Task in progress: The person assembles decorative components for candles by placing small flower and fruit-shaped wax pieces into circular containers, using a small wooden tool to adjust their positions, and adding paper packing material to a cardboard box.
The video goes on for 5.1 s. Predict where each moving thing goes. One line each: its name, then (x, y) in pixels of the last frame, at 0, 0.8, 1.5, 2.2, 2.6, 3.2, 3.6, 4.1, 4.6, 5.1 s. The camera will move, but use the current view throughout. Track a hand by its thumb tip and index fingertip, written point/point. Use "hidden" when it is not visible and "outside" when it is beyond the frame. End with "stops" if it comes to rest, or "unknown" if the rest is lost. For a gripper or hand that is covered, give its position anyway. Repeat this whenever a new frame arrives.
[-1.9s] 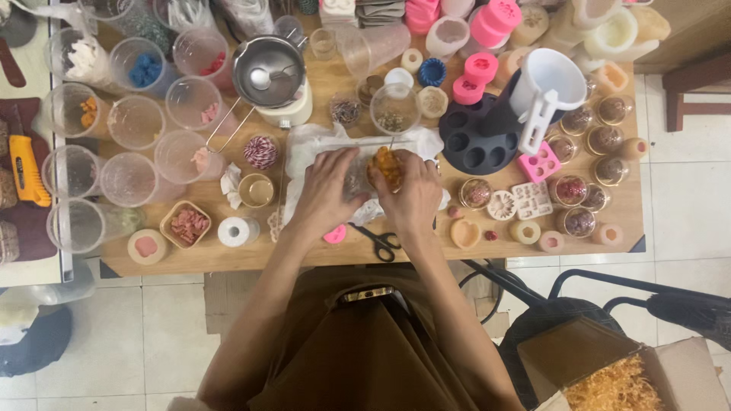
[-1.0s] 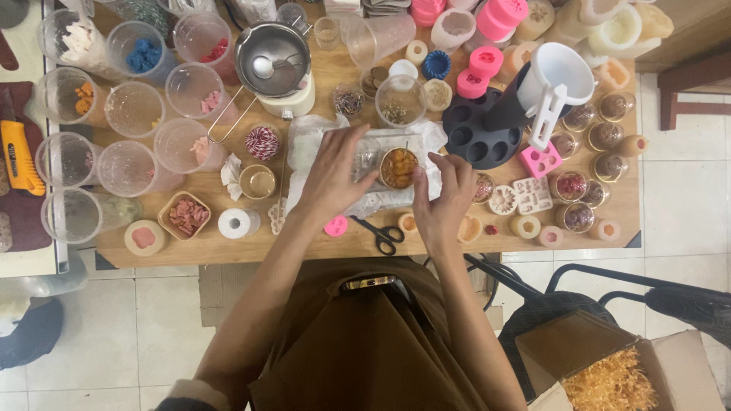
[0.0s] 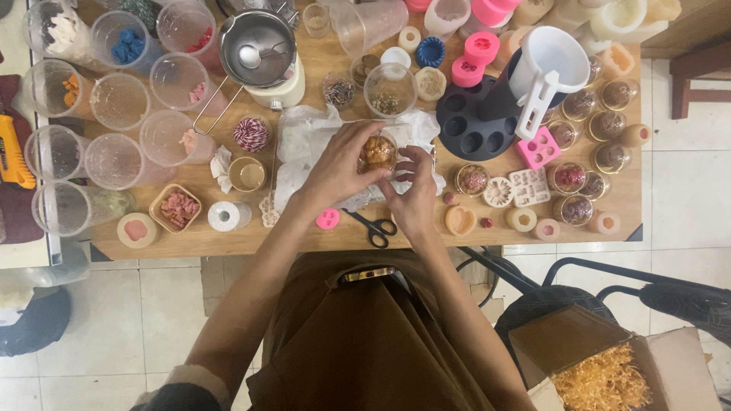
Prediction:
round gold-rimmed cup with orange wax decoration: (378, 155) (376, 160) (370, 156) (370, 156) (365, 159) (367, 165) (368, 162) (373, 161) stops
clear plastic dome lid: (379, 150) (377, 157) (372, 153) (375, 151) (382, 155) (383, 165) (382, 163) (386, 158) (394, 145) (377, 157)
left hand: (389, 176)/(382, 121) (388, 183)/(377, 132) (376, 181)/(354, 124) (379, 192)/(346, 127) (352, 166)/(371, 171) (345, 169)/(365, 166) (345, 170)/(371, 170) (357, 171)/(371, 176) (378, 195)/(351, 145) (375, 183)/(353, 142)
right hand: (378, 177)/(408, 149) (393, 187)/(392, 143) (371, 179)/(381, 137) (374, 174)/(394, 130) (359, 185)/(391, 126) (356, 205)/(381, 127) (361, 206)/(377, 130) (369, 201)/(386, 130) (380, 155)/(397, 100) (380, 187)/(371, 137)

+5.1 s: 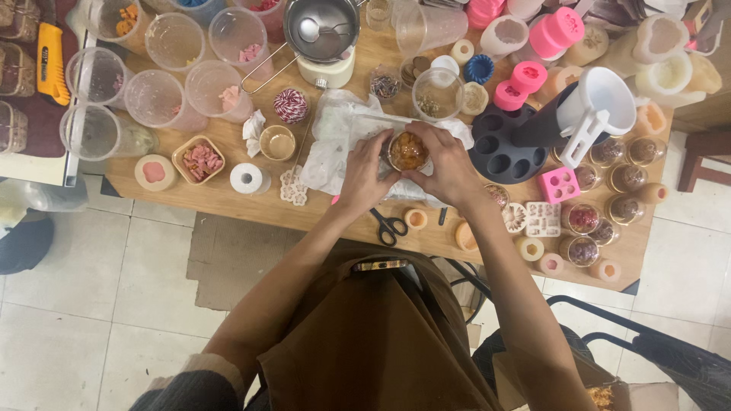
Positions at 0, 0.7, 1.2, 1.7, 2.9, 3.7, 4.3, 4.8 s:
round gold-rimmed cup with orange wax decoration: (407, 152) (406, 152) (405, 148) (406, 149) (408, 148) (406, 143) (413, 143) (422, 146)
clear plastic dome lid: (410, 148) (409, 149) (408, 145) (409, 147) (411, 145) (409, 142) (416, 142) (425, 145)
left hand: (399, 174)/(389, 129) (399, 174)/(391, 131) (395, 171)/(386, 167) (385, 147)/(388, 138) (383, 152)/(383, 140) (397, 174)/(402, 111) (390, 167)/(400, 108) (392, 157)/(396, 115)
right hand: (405, 178)/(409, 127) (404, 179)/(409, 123) (403, 177)/(416, 122) (402, 173)/(414, 122) (404, 177)/(432, 112) (410, 173)/(441, 121) (404, 175)/(443, 119) (408, 166)/(451, 119)

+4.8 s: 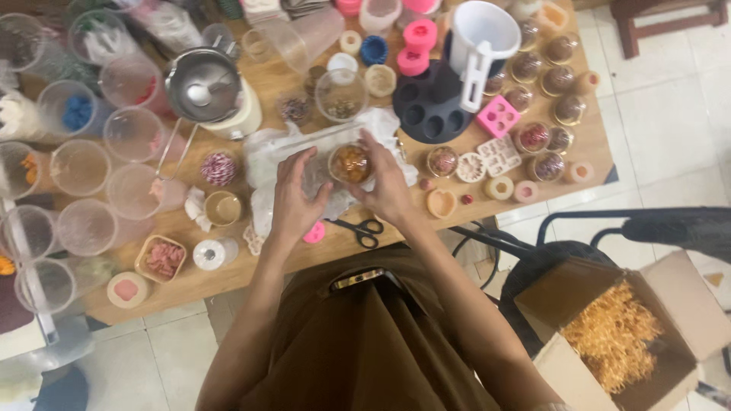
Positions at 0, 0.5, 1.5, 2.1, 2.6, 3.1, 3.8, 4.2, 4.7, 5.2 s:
left hand: (329, 186)/(313, 148) (325, 166)/(327, 152) (319, 161)/(324, 156) (340, 188)/(317, 149) (338, 187)/(319, 153) (339, 185)/(323, 157) (332, 188)/(317, 148) stops
right hand: (346, 187)/(363, 129) (343, 188)/(349, 132) (337, 191)/(339, 132) (336, 190)/(341, 132) (341, 190)/(340, 133) (336, 184)/(339, 132) (335, 191)/(352, 123) (365, 167)/(356, 141) (364, 167)/(353, 142) (341, 188)/(358, 128)

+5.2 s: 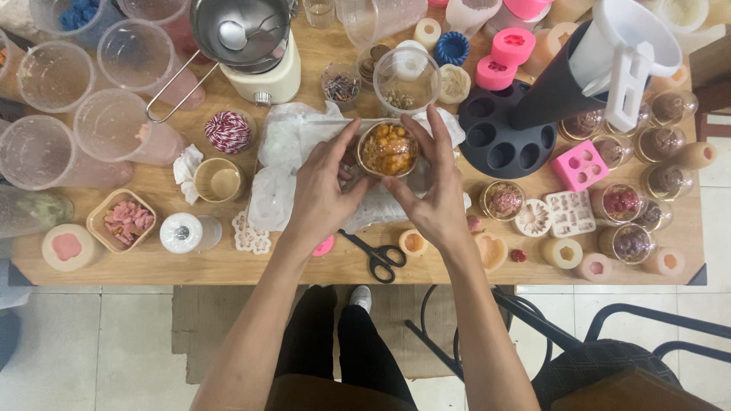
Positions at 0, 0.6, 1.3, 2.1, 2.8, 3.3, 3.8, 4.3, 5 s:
round gold-rimmed cup with orange wax decoration: (388, 150) (390, 146) (391, 146) (386, 148) (382, 148) (382, 149) (376, 153) (392, 155) (405, 163)
clear plastic dome lid: (391, 146) (394, 144) (394, 144) (389, 145) (383, 146) (384, 147) (377, 150) (395, 151) (407, 159)
left hand: (371, 180)/(356, 116) (368, 180)/(359, 118) (368, 185)/(351, 108) (376, 184)/(350, 109) (377, 185)/(353, 114) (374, 185)/(355, 116) (382, 187)/(356, 116) (382, 190)/(364, 122) (392, 193)/(387, 122)
right hand: (383, 184)/(431, 105) (378, 178)/(426, 109) (374, 181)/(429, 103) (374, 177)/(411, 94) (365, 174)/(379, 104) (363, 177)/(373, 114) (390, 186)/(371, 111) (413, 191)/(422, 98) (400, 192)/(443, 121)

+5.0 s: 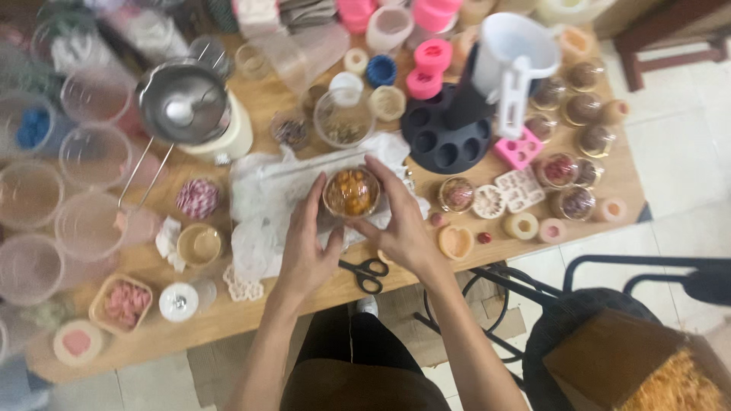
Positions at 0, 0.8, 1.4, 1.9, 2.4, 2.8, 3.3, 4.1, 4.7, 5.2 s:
round gold-rimmed cup with orange wax decoration: (352, 193) (630, 164) stops
clear plastic dome lid: (353, 190) (636, 161) stops
brown paper cupcake cup: (199, 244) (199, 244) (199, 244) (199, 244) (199, 244) (199, 244) (199, 244) (199, 244) (199, 244) (206, 231)
left hand: (346, 226)/(322, 169) (524, 213)/(532, 187) (551, 187)/(555, 174) (436, 230)/(440, 208) (175, 397)/(175, 372) (150, 401)/(151, 377) (276, 242)/(286, 216) (421, 21)/(420, 10) (204, 221)/(192, 205) (243, 251)/(224, 237)
right hand: (351, 225)/(369, 156) (619, 164)/(671, 160) (621, 149)/(664, 169) (670, 158)/(647, 152) (407, 256)/(401, 270) (390, 283)/(398, 291) (689, 176)/(642, 194) outside (506, 15)/(502, 9) (314, 246)/(313, 229)

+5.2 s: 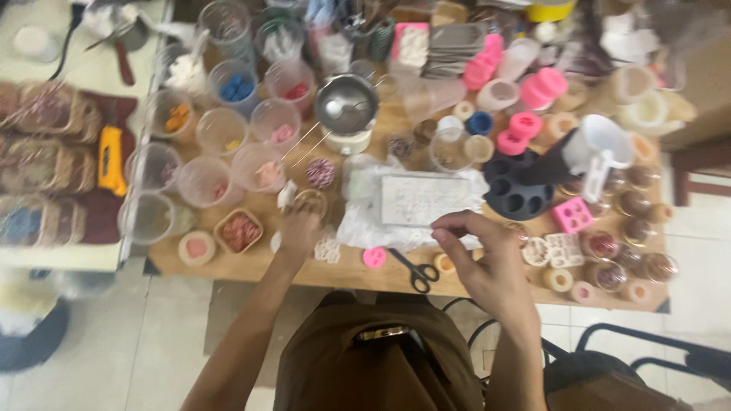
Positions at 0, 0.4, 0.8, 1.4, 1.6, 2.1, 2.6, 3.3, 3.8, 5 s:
brown paper cupcake cup: (310, 203) (322, 188) (429, 198) (430, 185) (430, 185) (430, 185) (430, 185) (431, 185) (429, 181) (626, 345)
white round paper insert: hidden hidden hidden hidden hidden hidden outside (450, 175) (438, 174) (627, 345)
left hand: (326, 228)/(316, 212) (327, 214)/(327, 205) (415, 216)/(419, 211) (540, 108)/(547, 84) (543, 102)/(545, 83) (519, 105)/(516, 90) (516, 114)/(516, 99) (420, 171)/(418, 162) (416, 178)/(414, 170) outside
right hand: (438, 235)/(437, 225) (448, 232)/(449, 222) (516, 226)/(517, 219) (657, 78)/(665, 74) (617, 51)/(643, 38) (593, 55)/(628, 37) (698, 38)/outside (430, 203)/(440, 182) (417, 205)/(429, 183) outside

